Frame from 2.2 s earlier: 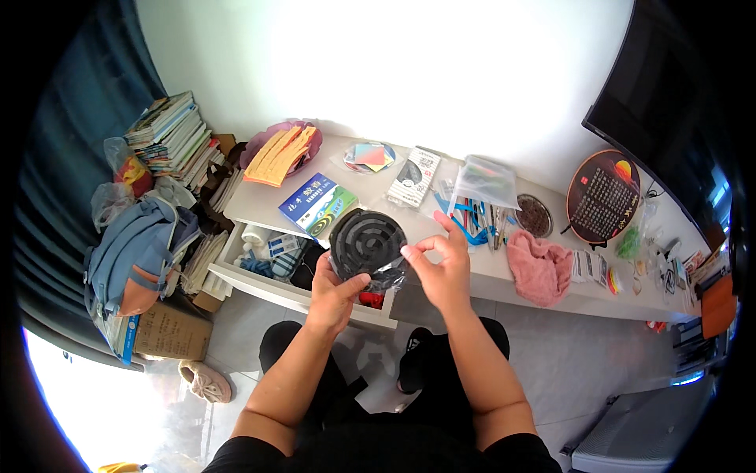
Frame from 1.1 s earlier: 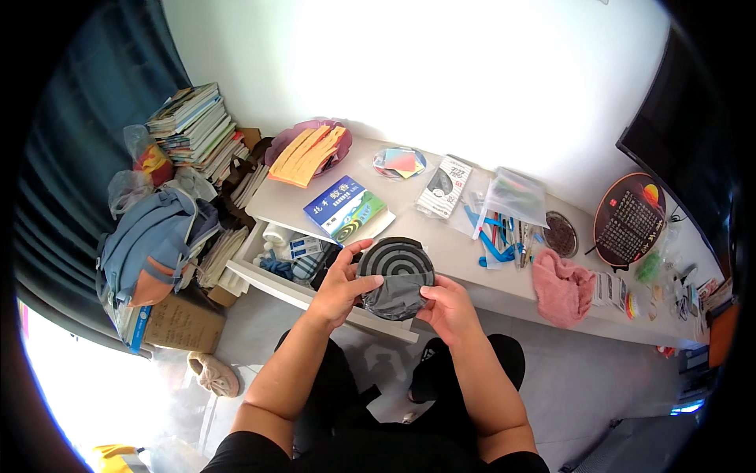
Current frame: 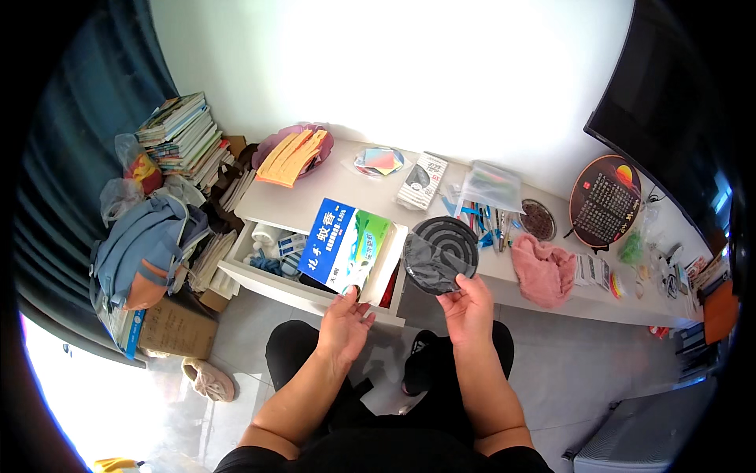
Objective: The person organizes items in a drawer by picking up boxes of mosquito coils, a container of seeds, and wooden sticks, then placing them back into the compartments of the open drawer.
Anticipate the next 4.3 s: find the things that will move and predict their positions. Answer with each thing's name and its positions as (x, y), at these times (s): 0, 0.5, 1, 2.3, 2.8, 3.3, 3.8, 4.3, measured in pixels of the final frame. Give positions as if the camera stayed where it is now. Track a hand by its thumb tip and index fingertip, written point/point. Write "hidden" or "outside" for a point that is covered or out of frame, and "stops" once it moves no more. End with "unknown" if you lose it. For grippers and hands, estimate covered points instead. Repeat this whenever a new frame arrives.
black mosquito coils in plastic wrap: (441, 254) (453, 274) (449, 273) (430, 263) (449, 262) (417, 293) (403, 299) hidden
blue and green mosquito coil box: (347, 247) (366, 258) (377, 268) (373, 261) (388, 274) (381, 327) (388, 328) (398, 311)
left hand: (349, 287)/(354, 285) (380, 302)/(376, 290) (399, 312)/(390, 297) (367, 291)/(387, 290) (338, 276)/(322, 254) (377, 271)/(376, 263) (375, 269)/(373, 267) (350, 262)/(355, 258)
right hand: (463, 275)/(459, 261) (469, 298)/(472, 280) (456, 300)/(462, 284) (427, 293)/(431, 276) (450, 296)/(456, 272) (434, 318)/(436, 289) (420, 322)/(427, 286) (436, 305)/(452, 272)

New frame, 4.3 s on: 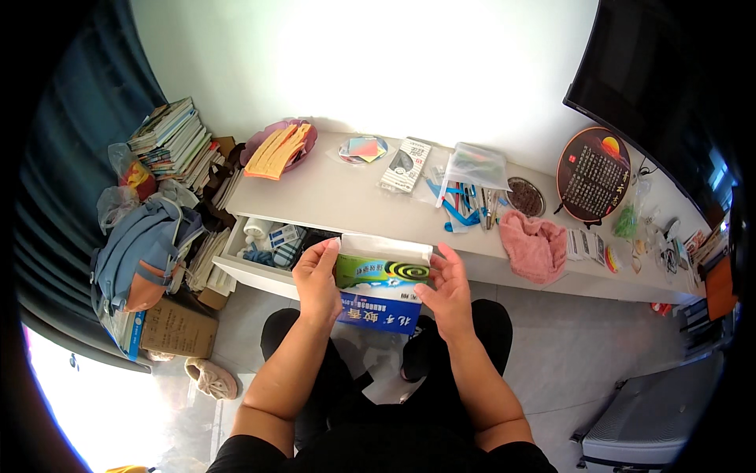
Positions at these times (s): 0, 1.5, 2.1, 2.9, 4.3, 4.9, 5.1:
blue and green mosquito coil box: (380, 287) (388, 294) (364, 294) (368, 293) (390, 294) stops
left hand: (332, 243)/(338, 241) (349, 263)/(351, 250) (329, 256)/(329, 249) (339, 257)/(337, 252) (360, 265)/(357, 261) (363, 266)/(358, 265) (364, 267)/(358, 267)
right hand: (420, 281)/(434, 247) (434, 252)/(424, 250) (402, 255)/(397, 253) (392, 263)/(393, 261) (409, 262)/(417, 264) (410, 273)/(417, 269) (416, 279)/(418, 270)

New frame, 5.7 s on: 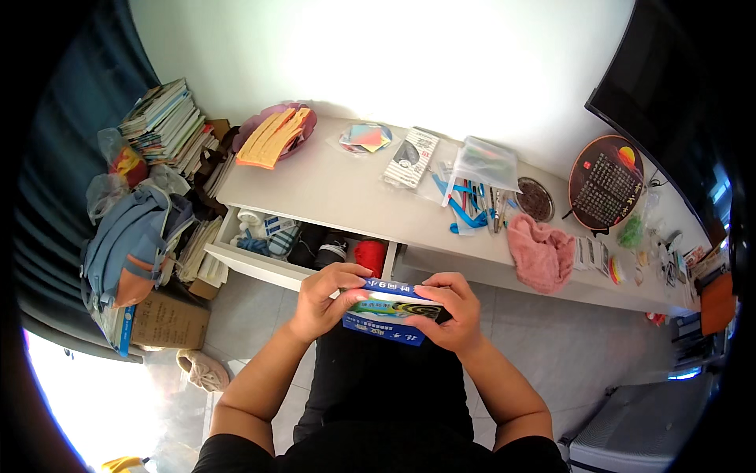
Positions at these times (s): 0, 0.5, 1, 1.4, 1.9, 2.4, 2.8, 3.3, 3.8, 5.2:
blue and green mosquito coil box: (387, 311) (389, 311) (392, 318) (389, 319) (392, 322) (345, 310) (340, 295) (345, 269) (391, 229) (382, 229)
white drawer with stationery: hidden hidden hidden hidden hidden hidden hidden (493, 271) (493, 271) (478, 322)
left hand: (369, 299)/(361, 283) (380, 299)/(373, 279) (387, 288)/(383, 280) (382, 298)/(377, 293) (369, 303)/(365, 295) (306, 287)/(299, 272) (299, 300)/(294, 282) (313, 275)/(299, 251) (395, 237)/(383, 206) (396, 307)/(412, 302)
right hand: (411, 313)/(421, 289) (417, 298)/(422, 287) (411, 294)/(418, 288) (400, 309)/(411, 302) (408, 302)/(406, 291) (377, 268)/(369, 279) (378, 260)/(367, 271) (392, 259)/(379, 265) (461, 251)/(451, 252) (501, 335)/(482, 317)

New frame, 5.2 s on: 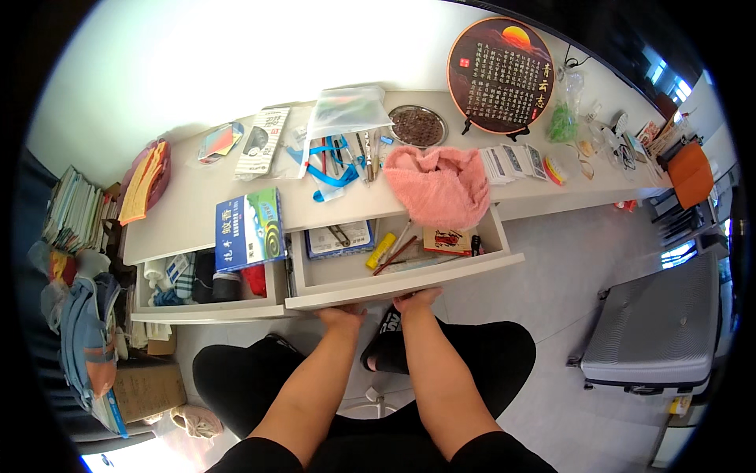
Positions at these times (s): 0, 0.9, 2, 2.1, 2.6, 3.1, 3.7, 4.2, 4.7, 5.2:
blue and green mosquito coil box: (250, 229) (250, 229) (320, 264) (348, 283) (341, 246) (340, 240) stops
pink fluffy cloth: (438, 184) (438, 184) (438, 184) (438, 184) (438, 184) (438, 184) (438, 184) (438, 184) (438, 184) (463, 185)
left hand: (318, 296)/(335, 284) (346, 304)/(350, 300) (326, 297)/(330, 292) (346, 308)/(356, 308) (322, 262)/(334, 268) (324, 253)/(332, 252) (304, 276)/(314, 276) (307, 246)/(321, 258) (329, 252)/(336, 253) (326, 260)/(339, 267)
right hand: (444, 286)/(418, 272) (368, 265)/(373, 260) (351, 262)/(355, 253) (381, 273)/(380, 271) (371, 242)/(380, 235) (370, 250)/(376, 238) (372, 290)/(383, 289) (351, 270)/(356, 264) (370, 219)/(376, 210) (411, 208)/(413, 201)

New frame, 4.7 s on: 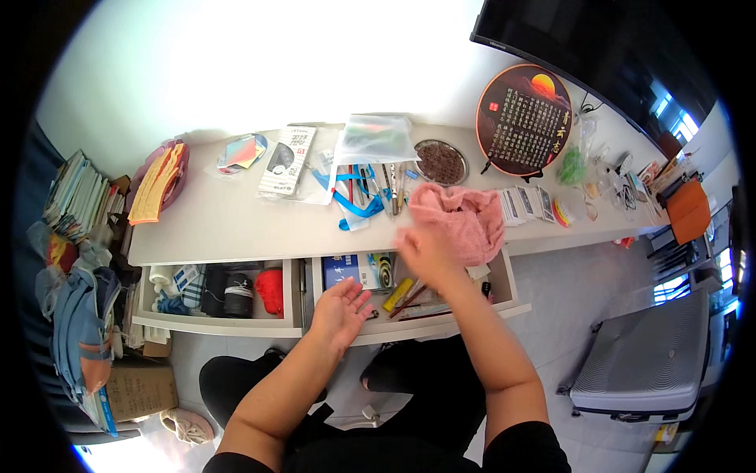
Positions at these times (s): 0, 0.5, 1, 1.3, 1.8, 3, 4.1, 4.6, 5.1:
blue and green mosquito coil box: (359, 270) (359, 270) (357, 270) (361, 279) (342, 287) (333, 270) (332, 248) (318, 243) (318, 243)
pink fluffy cloth: (461, 221) (482, 225) stops
round metal tray with brown contents: (439, 162) (439, 162) (439, 162) (439, 162) (439, 162) (439, 162) (439, 162) (438, 164) (451, 172)
left hand: (351, 279)/(355, 280) (341, 284)/(352, 291) (340, 276)/(351, 283) (345, 283)/(357, 286) (303, 296)/(322, 293) (292, 258)/(306, 253) (339, 268)/(332, 257) (402, 242)/(394, 227) (345, 261)/(332, 243)
right hand: (395, 252)/(400, 244) (432, 244)/(434, 237) (378, 271)/(389, 263) (390, 282)/(399, 275) (388, 294)/(386, 293) (371, 272)/(365, 263) (408, 207)/(418, 195) (460, 180)/(458, 183) (475, 186)/(475, 187)

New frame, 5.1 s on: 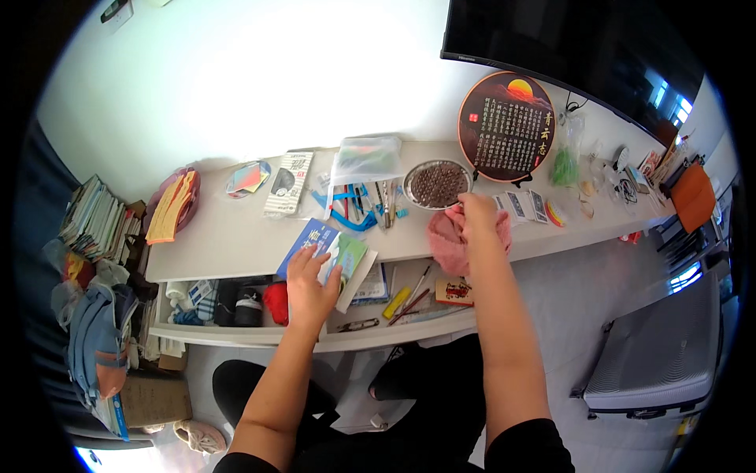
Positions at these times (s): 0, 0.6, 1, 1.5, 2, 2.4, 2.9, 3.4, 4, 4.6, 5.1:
blue and green mosquito coil box: (327, 260) (327, 260) (327, 260) (323, 263) (325, 260) (324, 258) (328, 259) (331, 261) (329, 262) (329, 262) (308, 267)
round metal tray with brown contents: (437, 184) (330, 265) (325, 264) (386, 287) (384, 294) (377, 285) (370, 285) (427, 249) (431, 175) (443, 168) (443, 168)
left hand: (340, 271)/(328, 256) (341, 307)/(279, 262) (340, 304)/(278, 265) (339, 298)/(294, 248) (334, 291)/(297, 248) (332, 294)/(299, 250) (332, 305)/(306, 255) (332, 308)/(310, 261) (358, 314)/(353, 299) (339, 317)/(312, 301) (301, 303)/(283, 279)
right hand: (460, 195)/(461, 196) (359, 272)/(357, 273) (353, 273)/(353, 271) (415, 301)/(412, 301) (414, 303)/(414, 306) (406, 296)/(407, 298) (396, 298)/(395, 299) (451, 270)/(451, 270) (432, 195)/(435, 196) (393, 266)/(383, 244) (362, 277)/(358, 266)

